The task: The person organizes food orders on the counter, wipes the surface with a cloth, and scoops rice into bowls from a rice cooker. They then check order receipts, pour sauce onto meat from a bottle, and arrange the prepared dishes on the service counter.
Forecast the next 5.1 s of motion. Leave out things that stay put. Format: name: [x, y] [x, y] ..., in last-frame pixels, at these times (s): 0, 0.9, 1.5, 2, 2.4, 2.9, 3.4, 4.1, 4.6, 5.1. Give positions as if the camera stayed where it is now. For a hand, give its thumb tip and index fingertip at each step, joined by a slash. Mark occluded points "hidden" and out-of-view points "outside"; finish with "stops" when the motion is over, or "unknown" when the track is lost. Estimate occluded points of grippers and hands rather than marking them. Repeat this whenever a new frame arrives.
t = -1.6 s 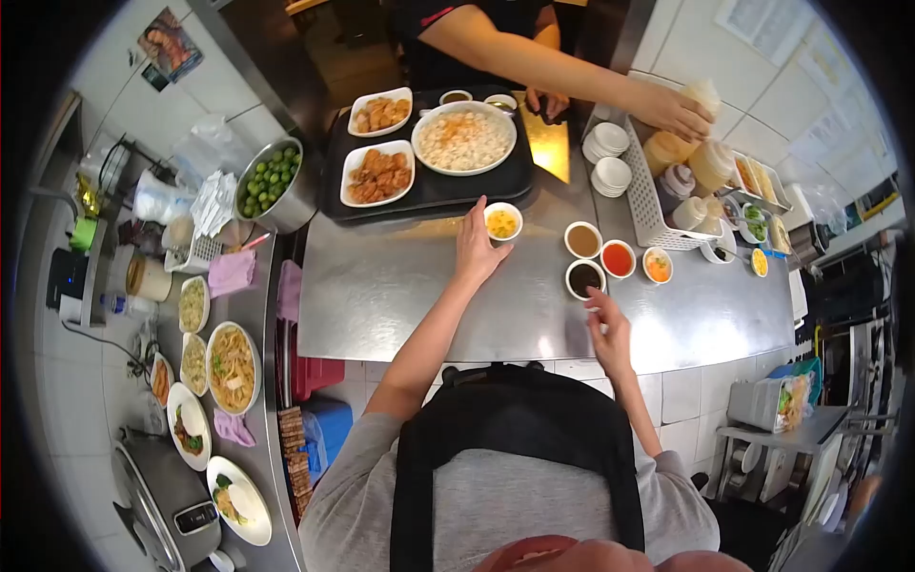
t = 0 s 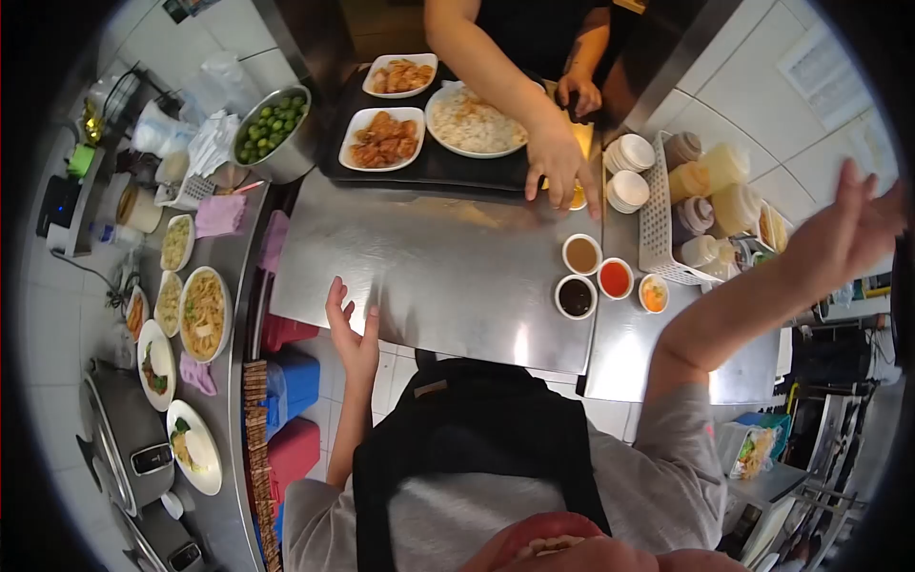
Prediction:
oval plate of beef, broccoli and rice: [156, 363] [156, 363] [156, 363] [156, 363] [156, 363] [156, 363] [156, 363] [156, 363] [152, 369] [146, 315]
left hand: [375, 312]/[340, 283] [359, 314]/[346, 282] [341, 306]/[334, 283] [244, 394]/[235, 385] [197, 378]/[188, 368] [174, 376]/[156, 372] [205, 359]/[199, 359] [218, 478]/[224, 478] [232, 491]/[227, 488] [216, 494]/[207, 487]
right hand: [814, 146]/[857, 139] [447, 303]/[457, 260] [416, 322]/[406, 293] [293, 301]/[284, 290] [226, 237]/[223, 231] [243, 242]/[234, 227] [231, 302]/[238, 282] [174, 344]/[172, 340] [162, 366]/[161, 354] [175, 306]/[173, 291]

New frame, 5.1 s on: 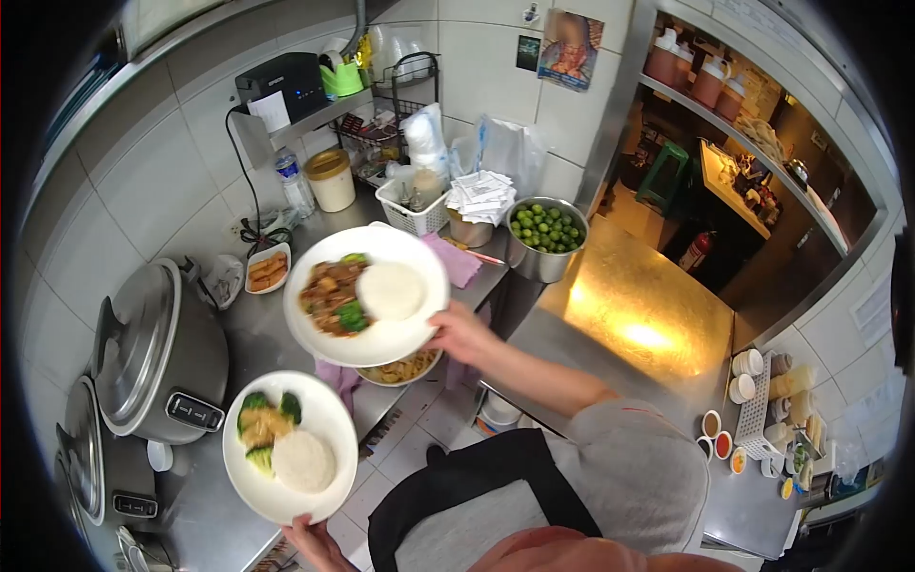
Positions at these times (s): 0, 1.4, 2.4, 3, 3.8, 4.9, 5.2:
oval plate of chicken, broccoli and rice: [290, 448] [607, 291] stops
oval plate of beef, broccoli and rice: [366, 295] [687, 338] stops
crumpled pink cloth: [337, 379] [337, 379] [329, 371] [299, 464] [374, 443] [316, 386] [298, 403]
left hand: [305, 516]/[283, 498] [561, 342]/[554, 335] [352, 377]/[346, 359] [311, 471]/[302, 470] [367, 433]/[371, 438] [301, 378]/[295, 356] [285, 385]/[268, 383]
right hand: [430, 319]/[420, 300] [677, 385]/[658, 388] [438, 340]/[432, 339] [434, 345]/[431, 345] [398, 430]/[378, 420] [593, 109]/[592, 97] outside

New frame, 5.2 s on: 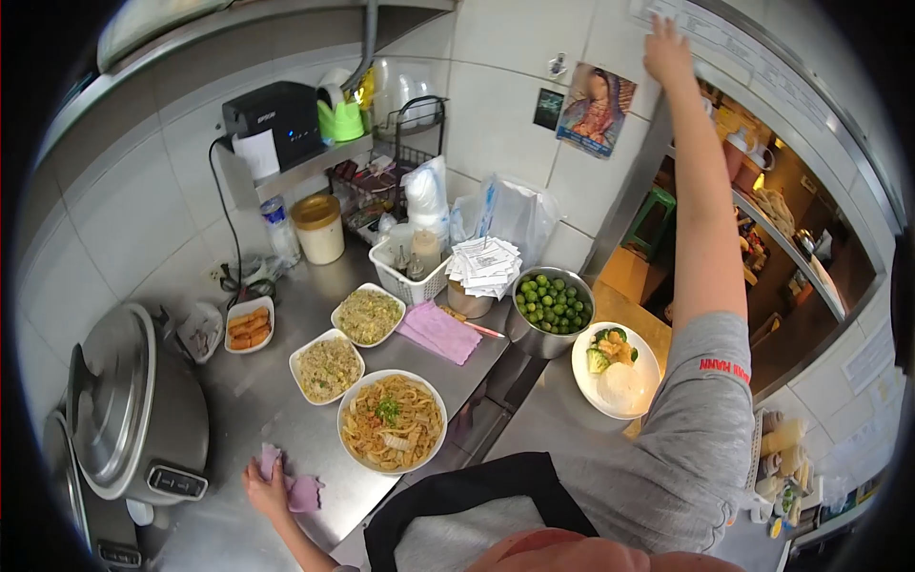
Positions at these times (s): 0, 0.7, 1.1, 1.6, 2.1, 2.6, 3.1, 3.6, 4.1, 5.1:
white order receipt: [662, 14] [340, 475] outside outside hidden outside [300, 493] [301, 483] [335, 511] outside
square dish of fried rice: [369, 315] [369, 315] [369, 315] [369, 315] [369, 315] [369, 315] [365, 310] [391, 330] [579, 455] [626, 455]
left hand: [274, 463]/[255, 459] [356, 481]/[323, 464] outside outside unknown
right hand: [653, 54]/[655, 34] [423, 496]/[395, 487] [404, 534]/[392, 533] [359, 571]/[344, 567] outside [386, 337]/[386, 331] [378, 331]/[372, 325] [422, 355]/[412, 341] [593, 485]/[590, 471] [532, 458]/[540, 413]

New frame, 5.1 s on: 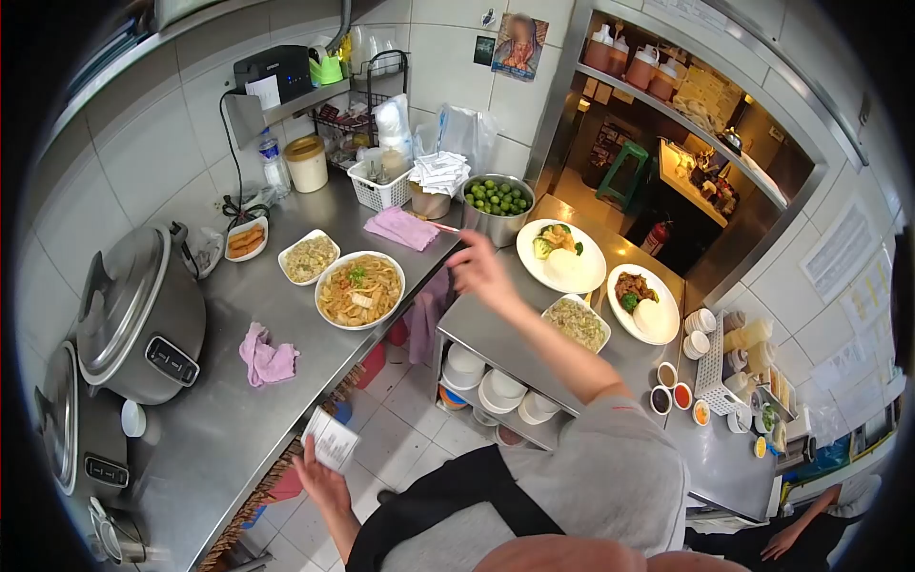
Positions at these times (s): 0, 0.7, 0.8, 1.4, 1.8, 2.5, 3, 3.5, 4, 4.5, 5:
white order receipt: [330, 440] [281, 505] [290, 498] [384, 376] [412, 314] [405, 306] [368, 305] [341, 296] [335, 299] [343, 333] [341, 349]
left hand: [294, 456]/[315, 433] [254, 519]/[264, 498] [261, 509]/[273, 489] [359, 379]/[367, 367] [392, 312]/[400, 307] [396, 322]/[393, 298] [367, 335]/[352, 296] [338, 326]/[327, 287] [332, 328]/[322, 289] [332, 351]/[328, 320] [334, 380]/[328, 345]
right hand: [458, 270]/[462, 233] [623, 82]/[633, 34] [646, 89]/[656, 58] [689, 32]/[698, 18] [687, 21]/[700, 8] [655, 40]/[663, 18] [595, 26]/[601, 4] [623, 51]/[636, 34] [493, 120]/[508, 75] [385, 363]/[362, 337] [354, 358]/[348, 347]

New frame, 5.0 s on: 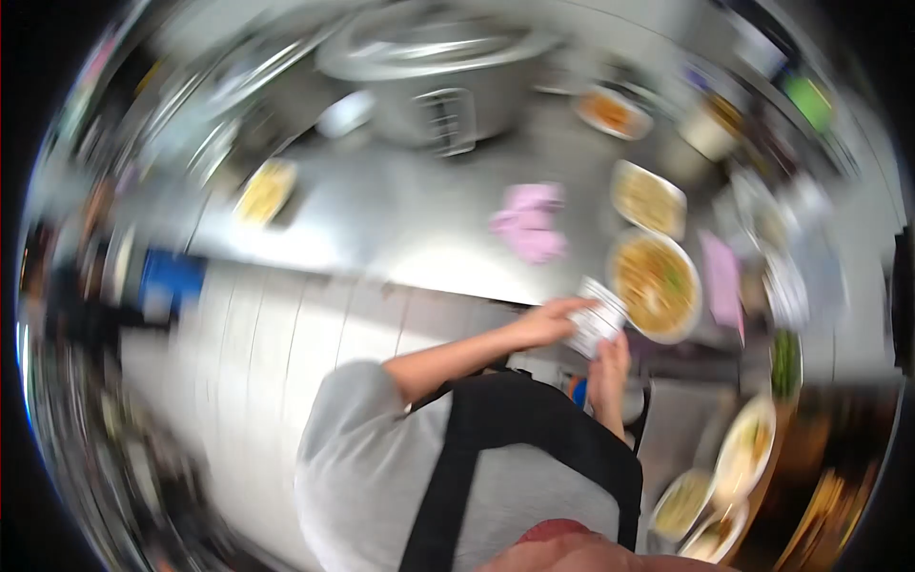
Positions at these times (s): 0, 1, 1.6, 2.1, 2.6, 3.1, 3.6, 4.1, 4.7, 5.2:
crumpled pink cloth: [529, 222] [529, 222] [529, 222] [529, 222] [529, 222] [529, 222] [508, 214] [445, 197] stops
white order receipt: [596, 317] [468, 215] [546, 281] [562, 284] [556, 330] [585, 348] [594, 317] [568, 273] [617, 335] [680, 424]
square dish of fried rice with scallions: [266, 192] [257, 226] [326, 244] [409, 271] [480, 209] [578, 158] stops
left hand: [562, 330]/[592, 300] [266, 247]/[267, 236] [323, 274]/[327, 249] [393, 300]/[395, 275] [445, 226]/[453, 213] [551, 175]/[553, 163] [531, 221]/[537, 191] [544, 257]/[559, 224] [603, 327]/[637, 308] [667, 421]/[691, 415]
right hand: [595, 338]/[600, 319] [470, 223]/[468, 213] [545, 290]/[544, 279] [568, 299]/[565, 287] [577, 330]/[575, 323] [595, 362]/[592, 351] [598, 329]/[601, 315] [577, 283]/[577, 270] [619, 370]/[626, 360] [660, 454]/[672, 445]

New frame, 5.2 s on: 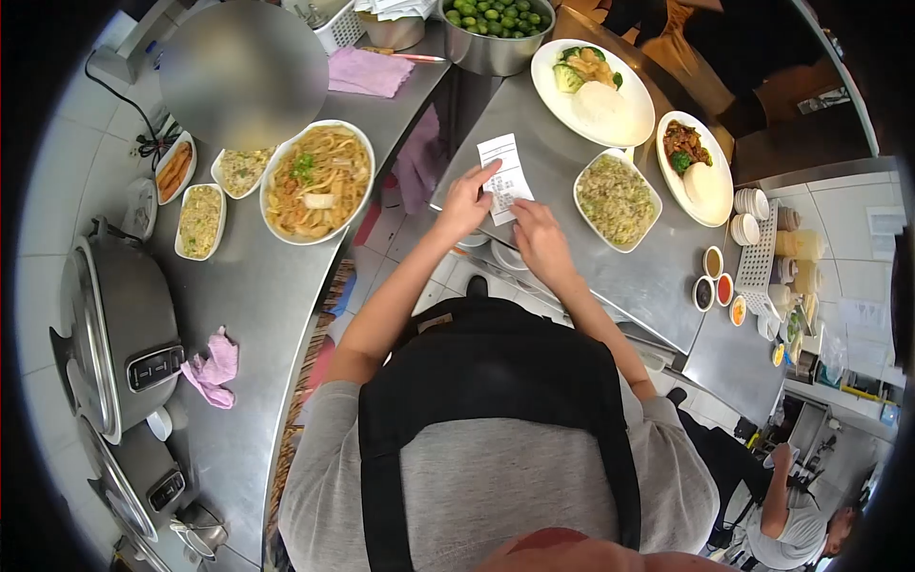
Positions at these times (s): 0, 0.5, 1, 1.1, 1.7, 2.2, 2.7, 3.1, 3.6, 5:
crumpled pink cloth: [212, 369] [212, 369] [212, 369] [212, 369] [212, 369] [212, 369] [192, 433] [176, 510] [176, 510] hidden
white order receipt: [505, 179] [506, 180] [468, 178] [470, 178] [485, 179] [269, 269] [268, 276] [268, 276] [268, 276] hidden
square dish of fried rice: [618, 200] [618, 200] [610, 196] [608, 195] [597, 195] [597, 195] [597, 195] hidden hidden hidden
small white bowl: [159, 425] [159, 425] [159, 425] [159, 425] [159, 425] [159, 425] [159, 425] [160, 430] [192, 511] outside
steel rice cooker lid: [89, 336] [89, 336] [89, 336] [89, 336] [89, 336] [89, 336] [89, 336] [89, 336] [87, 357] [108, 490]
left hand: [489, 197]/[497, 164] [494, 206]/[496, 160] [451, 203]/[460, 156] [452, 204]/[462, 156] [468, 201]/[481, 160] [272, 284]/[251, 276] [238, 520]/[235, 519] [191, 505]/[187, 489] [197, 544]/[182, 515] outside
right hand: [522, 227]/[517, 207] [559, 248]/[552, 243] [617, 238]/[621, 221] [620, 236]/[620, 221] [501, 224]/[495, 206] [388, 232]/[376, 228] [221, 399]/[212, 397] [165, 438]/[165, 438] [58, 380]/[63, 373] [180, 525]/[181, 524]

